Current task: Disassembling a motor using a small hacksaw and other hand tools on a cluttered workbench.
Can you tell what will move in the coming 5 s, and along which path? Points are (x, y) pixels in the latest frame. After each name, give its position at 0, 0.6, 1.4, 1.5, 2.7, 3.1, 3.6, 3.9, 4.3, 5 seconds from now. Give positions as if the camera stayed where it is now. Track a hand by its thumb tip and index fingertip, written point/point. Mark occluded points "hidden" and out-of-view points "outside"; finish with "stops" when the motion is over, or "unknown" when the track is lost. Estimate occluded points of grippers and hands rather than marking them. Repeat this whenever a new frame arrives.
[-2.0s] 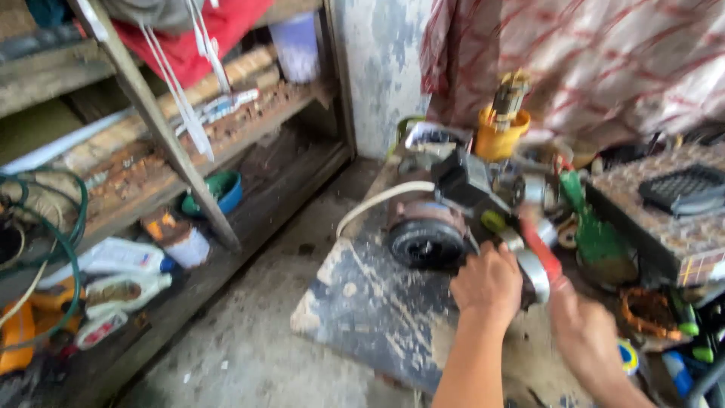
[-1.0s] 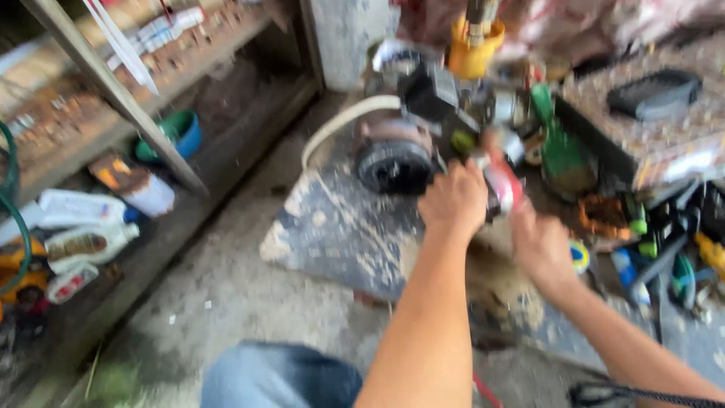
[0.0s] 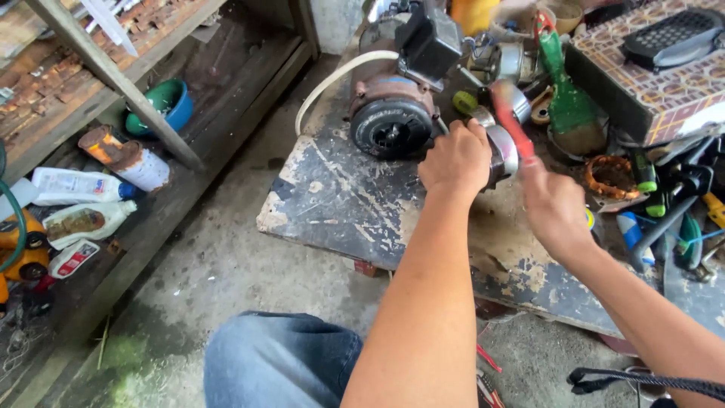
red toothbrush: (515, 130) (538, 124) (524, 124) (498, 143) (540, 177) stops
green-handled paintbrush: (569, 96) (569, 96) (569, 96) (569, 96) (569, 96) (532, 98) (566, 104) (587, 87) (596, 87) (602, 103)
right hand: (536, 157)/(530, 200) (542, 153)/(532, 200) (529, 156)/(534, 204) (524, 162)/(520, 206) (557, 118)/(576, 82) (539, 118)/(556, 98) (563, 101)/(568, 111) (565, 100)/(573, 93) (571, 98)/(575, 103) (592, 103)/(595, 116)

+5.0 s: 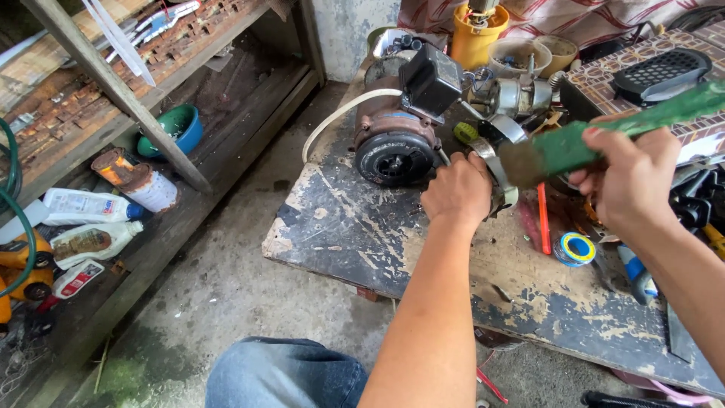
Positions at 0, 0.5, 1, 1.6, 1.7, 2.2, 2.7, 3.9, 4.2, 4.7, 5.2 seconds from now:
green-handled paintbrush: (595, 138) (582, 126) (584, 132) (577, 139) (583, 129) (580, 138) (583, 140) (583, 128) (596, 122) (585, 130) (575, 121)
right hand: (587, 135)/(591, 147) (573, 127)/(578, 129) (573, 133)/(574, 142) (571, 133)/(570, 141) (576, 125)/(580, 133) (574, 134)/(576, 139) (569, 139)/(571, 145) (571, 132)/(575, 134) (579, 133)/(587, 129) (571, 141)/(572, 139) (566, 133)/(573, 127)

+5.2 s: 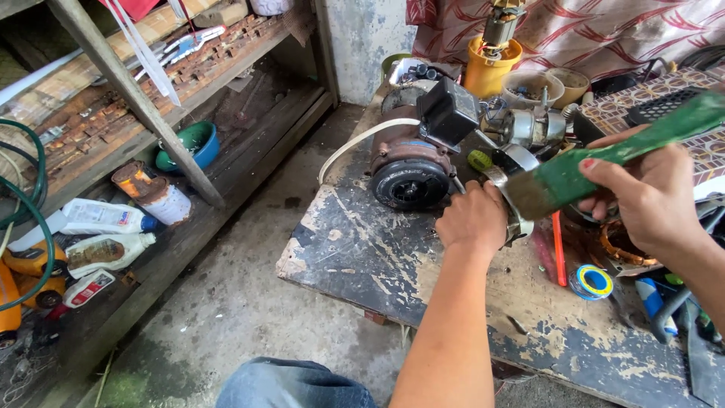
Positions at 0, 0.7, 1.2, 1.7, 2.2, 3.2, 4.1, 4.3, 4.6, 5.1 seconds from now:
green-handled paintbrush: (598, 165) (608, 168) (618, 161) (627, 153) (622, 147) (606, 165) (621, 166) (637, 158) (637, 158) (614, 152)
right hand: (581, 167)/(587, 160) (588, 174)/(590, 167) (586, 170)/(590, 159) (592, 163)/(596, 155) (589, 158)/(597, 148) (583, 170)/(585, 168) (595, 180)/(602, 163) (601, 173)/(603, 161) (595, 179)/(597, 160) (585, 169)/(590, 152)

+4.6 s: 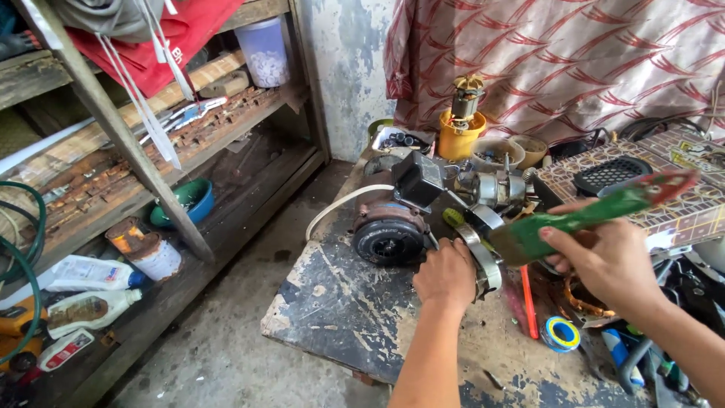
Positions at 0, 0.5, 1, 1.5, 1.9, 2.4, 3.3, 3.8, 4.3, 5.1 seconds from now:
green-handled paintbrush: (578, 222) (560, 216) (551, 222) (560, 218) (553, 227) (553, 235) (563, 250) (572, 254) (541, 265) (569, 259)
right hand: (546, 240)/(547, 223) (538, 231)/(542, 215) (530, 231)/(527, 219) (532, 232)/(533, 222) (532, 237)/(535, 231) (536, 240)/(538, 231) (565, 241)/(573, 228) (577, 245)/(585, 243) (448, 285)/(467, 279) (581, 244)/(583, 240)

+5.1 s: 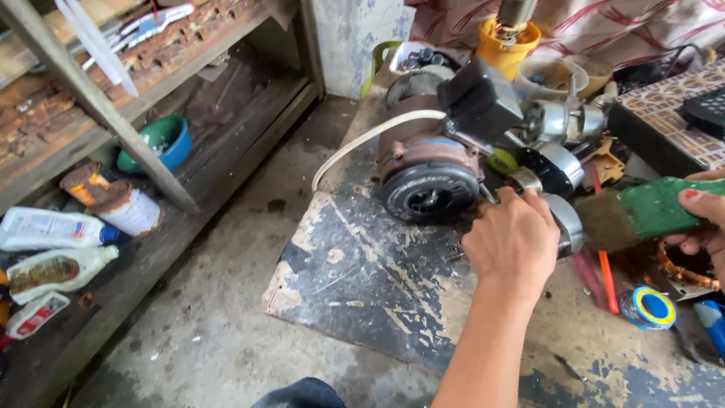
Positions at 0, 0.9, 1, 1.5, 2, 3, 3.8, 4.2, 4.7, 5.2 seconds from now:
green-handled paintbrush: (663, 209) (671, 184) (674, 178) (660, 147) (697, 188) (714, 186) outside (705, 176) (698, 174) (680, 168)
small silver motor: (562, 226) (562, 227) (562, 228) (562, 225) (561, 229) (555, 231) (535, 234) (543, 231) stops
left hand: (530, 188)/(515, 209) (527, 190)/(513, 212) (527, 191)/(513, 211) (526, 187)/(516, 212) (525, 190)/(511, 208) (520, 190)/(506, 208) (518, 193)/(499, 208) (516, 189)/(500, 204) stops
right hand: (689, 190)/(687, 184) (681, 172)/(685, 159) (682, 169)/(685, 160) (656, 144)/(664, 130) (670, 199)/(681, 174) (666, 194)/(666, 174) (693, 221)/(690, 191) (677, 173)/(668, 160) (670, 166)/(664, 159) (655, 164)/(651, 156)

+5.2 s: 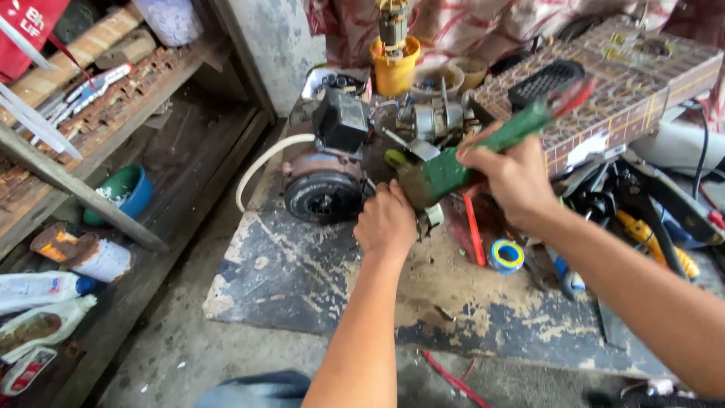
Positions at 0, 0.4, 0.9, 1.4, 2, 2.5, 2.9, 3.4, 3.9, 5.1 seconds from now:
green-handled paintbrush: (481, 153) (499, 149) (492, 161) (498, 142) (497, 137) (488, 148) (477, 179) (502, 167) (513, 196) (563, 217)
small silver motor: (424, 215) (422, 212) (423, 221) (422, 208) (422, 210) (422, 212) (428, 219) (426, 215) (452, 238) (450, 234)
left hand: (393, 186)/(390, 198) (390, 182)/(392, 199) (391, 184)/(392, 199) (391, 184)/(392, 201) (389, 184)/(391, 201) (389, 183)/(389, 199) (393, 188)/(396, 201) (392, 184)/(393, 199) (423, 202)/(431, 225) (428, 209)/(441, 234)
right hand: (463, 153)/(465, 147) (475, 156)/(482, 159) (474, 156)/(480, 161) (475, 145)/(482, 149) (473, 144)/(478, 143) (467, 151)/(473, 152) (476, 170)/(496, 162) (482, 170)/(493, 170) (524, 185)/(537, 187) (556, 209)/(557, 214)

